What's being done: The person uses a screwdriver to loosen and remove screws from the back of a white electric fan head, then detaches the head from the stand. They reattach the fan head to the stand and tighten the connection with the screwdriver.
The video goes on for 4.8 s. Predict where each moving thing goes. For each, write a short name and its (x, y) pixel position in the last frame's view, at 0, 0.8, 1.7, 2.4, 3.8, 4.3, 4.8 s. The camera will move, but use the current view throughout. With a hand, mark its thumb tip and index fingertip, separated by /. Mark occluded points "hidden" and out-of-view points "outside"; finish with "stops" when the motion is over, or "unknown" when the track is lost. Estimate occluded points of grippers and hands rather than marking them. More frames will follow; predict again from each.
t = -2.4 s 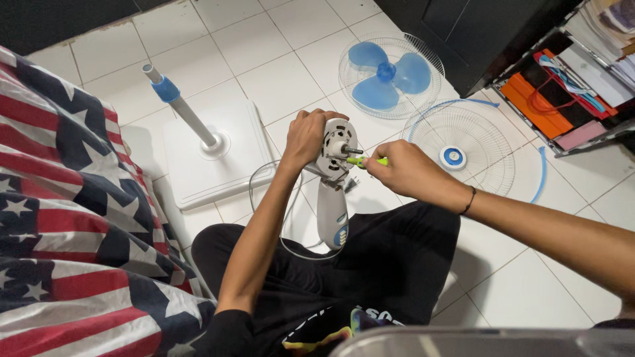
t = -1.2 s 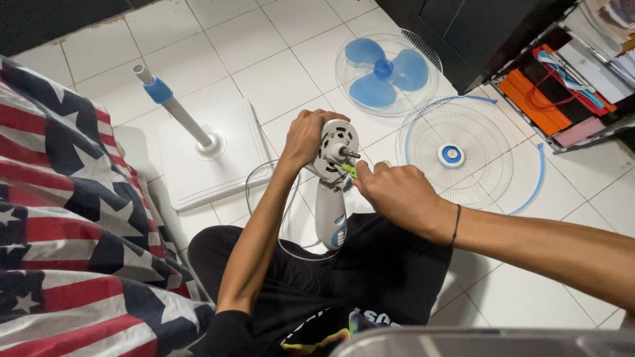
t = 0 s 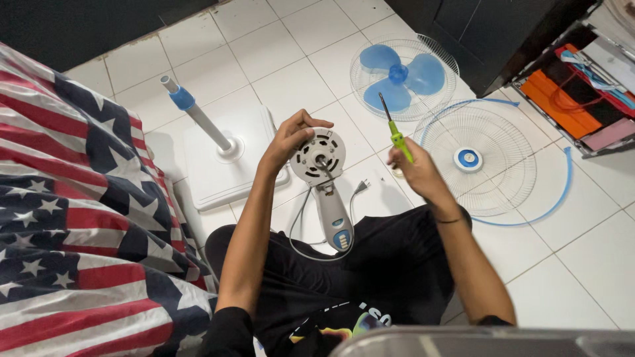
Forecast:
white fan motor head with control column: (325, 188) (328, 192) (319, 174) (305, 132) (340, 146) (358, 102) (344, 108)
green-handled screwdriver: (395, 132) (347, 170) (374, 182) (377, 195) hidden (380, 192) (380, 192)
left hand: (312, 132)/(311, 129) (286, 179)/(281, 149) (340, 196)/(323, 173) (330, 155)/(310, 130) (329, 203)/(313, 137) (218, 134)/(179, 121) (212, 101)/(172, 91)
right hand: (387, 147)/(388, 154) (324, 194)/(333, 165) (374, 193)/(382, 188) (376, 208)/(383, 201) (335, 204)/(333, 160) (343, 163)/(344, 151) (336, 159)/(337, 148)

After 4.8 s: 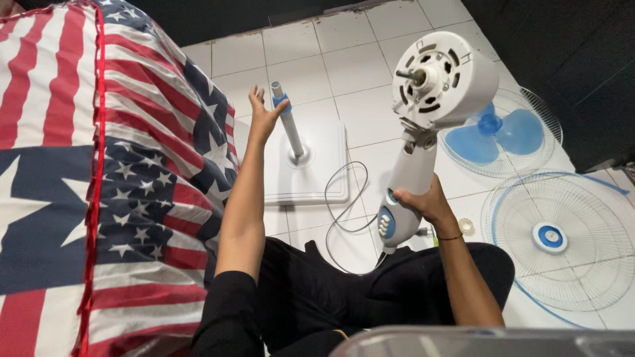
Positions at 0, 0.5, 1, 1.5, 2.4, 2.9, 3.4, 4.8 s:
white fan motor head with control column: (419, 144) (418, 139) (434, 116) (436, 65) (388, 72) (364, 64) hidden (309, 59)
white fan stand with square base and blue collar: (297, 149) (296, 150) (312, 161) (323, 170) (320, 165) (321, 166) (327, 159) (324, 160)
left hand: (287, 103)/(254, 86) (289, 105)/(276, 98) (312, 118)/(297, 109) (318, 129)/(301, 112) (348, 151)/(362, 125) (304, 119)/(305, 106) (297, 107)/(313, 95) (306, 105)/(318, 100)
right hand: (396, 193)/(399, 182) (393, 186)/(398, 176) (401, 165)/(409, 157) (402, 93)/(412, 86) (400, 21)/outside (380, 3)/(396, 5) unknown

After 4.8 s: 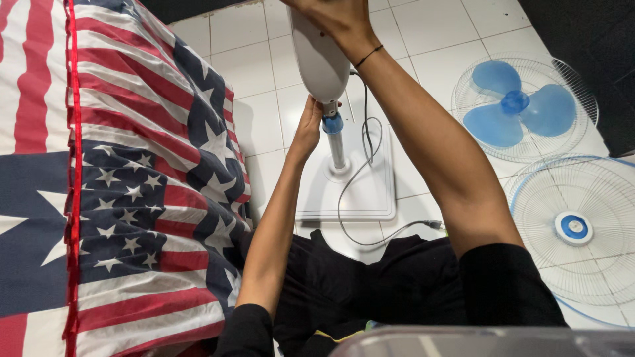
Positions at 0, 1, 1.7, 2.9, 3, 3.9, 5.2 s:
white fan motor head with control column: (320, 48) (320, 55) (331, 59) hidden hidden (420, 66) (413, 143)
white fan stand with square base and blue collar: (338, 163) (339, 162) (344, 163) (344, 169) (345, 170) (343, 168) (344, 140)
left hand: (318, 101)/(331, 93) (318, 104)/(329, 93) (320, 107)/(331, 97) (329, 118)/(324, 105) (333, 119)/(326, 108) (342, 122)/(333, 105) (341, 111)/(330, 96)
right hand: (286, 5)/(309, 0) (278, 12)/(300, 4) (273, 14)/(298, 7) unknown

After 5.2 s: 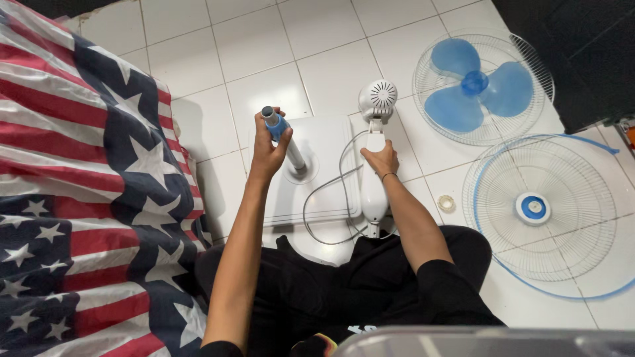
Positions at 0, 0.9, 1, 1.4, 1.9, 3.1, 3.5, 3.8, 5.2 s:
white fan motor head with control column: (376, 151) (380, 158) (379, 159) (368, 209) stops
white fan stand with square base and blue collar: (298, 163) (294, 167) (293, 168) (297, 171) (296, 174) (296, 174) (298, 171) (297, 171) (295, 175)
left hand: (291, 129)/(277, 111) (294, 135)/(279, 113) (294, 139)/(279, 112) (298, 138)/(291, 115) (294, 116)/(286, 120) (296, 136)/(274, 116) (299, 141)/(276, 118) (295, 141)/(280, 122) (295, 141)/(279, 124)
right hand: (362, 152)/(380, 145) (373, 155)/(392, 147) (372, 154)/(398, 144) (287, 160)/(297, 124) (288, 140)/(286, 140) (288, 134)/(281, 134) (289, 157)/(293, 117) (276, 131)/(265, 95) (275, 118)/(272, 110)

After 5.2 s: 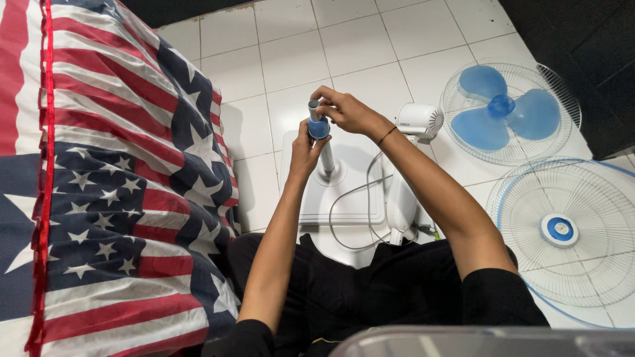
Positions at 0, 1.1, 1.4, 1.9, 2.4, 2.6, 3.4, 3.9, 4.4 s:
left hand: (329, 136)/(316, 120) (324, 132)/(315, 115) (320, 131)/(307, 116) (322, 133)/(314, 119) (334, 129)/(312, 117) (329, 130)/(316, 115) (334, 124)/(324, 114) (330, 131)/(310, 101) (340, 116)/(324, 116)
right hand: (317, 110)/(314, 104) (319, 110)/(316, 105) (319, 110)/(315, 102) (319, 110)/(316, 102) (319, 111)/(315, 103) (319, 111)/(314, 103) (319, 110)/(312, 102) (329, 130)/(334, 102) (319, 138)/(318, 138)

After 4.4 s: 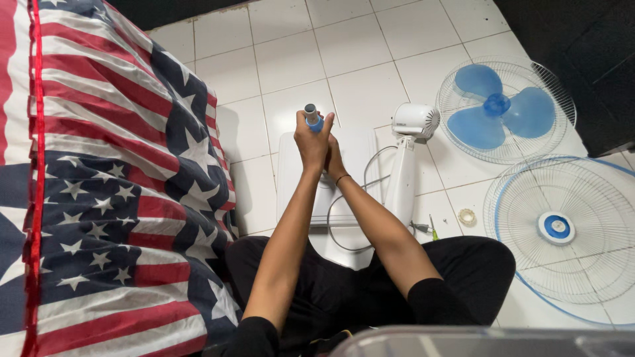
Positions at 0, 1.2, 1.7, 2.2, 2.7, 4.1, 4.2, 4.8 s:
white fan motor head with control column: (404, 165) (404, 165) (404, 165) (404, 165) (417, 169) (404, 165) (402, 162) (409, 80)
left hand: (334, 117)/(317, 117) (329, 117)/(318, 117) (323, 132)/(321, 124) (330, 132)/(322, 121) (327, 129)/(305, 117) (329, 128)/(308, 123) (330, 128)/(308, 123) (325, 133)/(302, 101)
right hand: (313, 140)/(312, 139) (310, 143)/(309, 142) (309, 149)/(309, 141) (314, 157)/(320, 138) (393, 178)/(407, 184) (395, 153)/(390, 163) (392, 157)/(391, 166) (387, 94)/(396, 75)

